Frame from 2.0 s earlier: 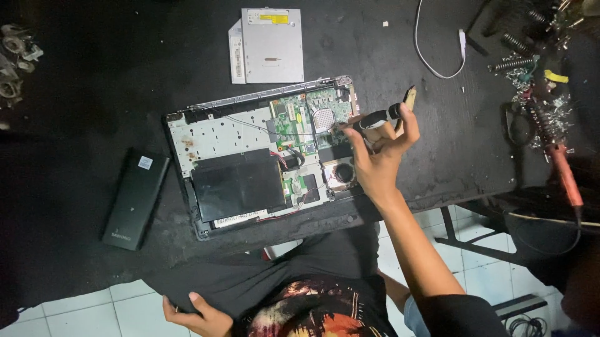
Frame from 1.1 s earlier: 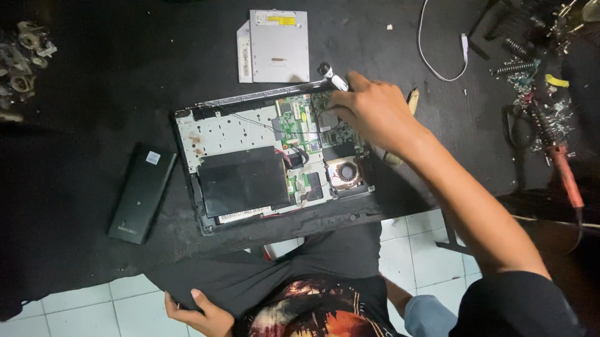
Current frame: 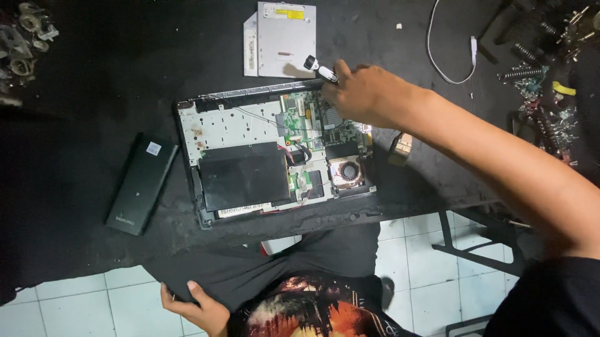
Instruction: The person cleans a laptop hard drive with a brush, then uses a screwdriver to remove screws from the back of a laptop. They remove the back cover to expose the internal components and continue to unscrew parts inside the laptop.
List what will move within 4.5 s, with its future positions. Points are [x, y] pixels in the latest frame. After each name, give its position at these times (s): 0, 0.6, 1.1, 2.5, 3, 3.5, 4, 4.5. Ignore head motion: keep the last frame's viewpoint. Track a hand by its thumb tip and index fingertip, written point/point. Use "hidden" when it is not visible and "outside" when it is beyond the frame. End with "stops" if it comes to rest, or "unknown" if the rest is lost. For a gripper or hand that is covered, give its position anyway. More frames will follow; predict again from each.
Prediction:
black and silver screwdriver: [326, 73] [322, 88] [262, 99] [335, 115] [334, 115] [361, 54] [404, 13] [416, 166]
right hand: [327, 93]/[331, 96] [328, 119]/[349, 120] [313, 123]/[271, 113] [330, 151]/[332, 143] [331, 152]/[333, 143] [379, 82]/[369, 68] [405, 40]/[405, 35] [399, 185]/[420, 139]

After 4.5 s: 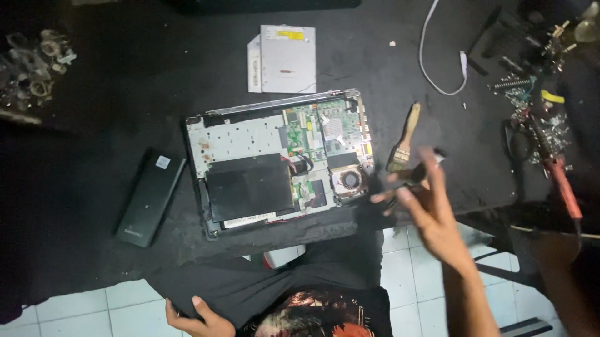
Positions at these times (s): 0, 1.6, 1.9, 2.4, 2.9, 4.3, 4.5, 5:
black and silver screwdriver: [415, 172] [365, 134] [365, 133] [361, 138] [360, 141] [364, 139] stops
left hand: [195, 297]/[169, 302] [189, 303]/[171, 309] outside/[265, 325] unknown
right hand: [400, 191]/[418, 147] [348, 139]/[383, 120] [351, 139]/[383, 123] [346, 142]/[382, 128] [353, 146]/[375, 139] [349, 143]/[383, 134] [351, 143]/[387, 128] [348, 143]/[378, 132]

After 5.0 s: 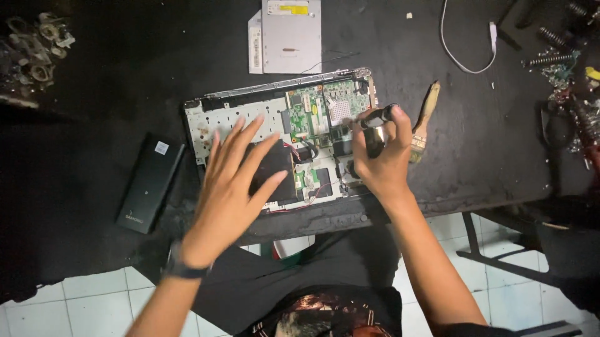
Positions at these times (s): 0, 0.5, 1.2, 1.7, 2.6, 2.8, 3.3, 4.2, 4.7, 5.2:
black and silver screwdriver: [373, 120] [363, 119] [371, 118] [374, 115] [371, 119] [373, 116] [378, 116] [413, 157] [412, 161] [379, 158]
left hand: [280, 179]/[276, 140] [287, 168]/[277, 126] [287, 169]/[277, 126] [285, 169]/[275, 127] [285, 169]/[276, 126] [286, 170]/[276, 127] [286, 169]/[277, 127] [304, 179]/[308, 165] [316, 156]/[318, 151] [291, 66]/[288, 60]
right hand: [355, 129]/[386, 115] [348, 125]/[378, 108] [356, 124]/[389, 103] [357, 123]/[393, 103] [360, 129]/[389, 109] [357, 128]/[389, 106] [359, 126]/[396, 105] [373, 158]/[475, 140] [370, 166]/[459, 152] [354, 166]/[415, 145]

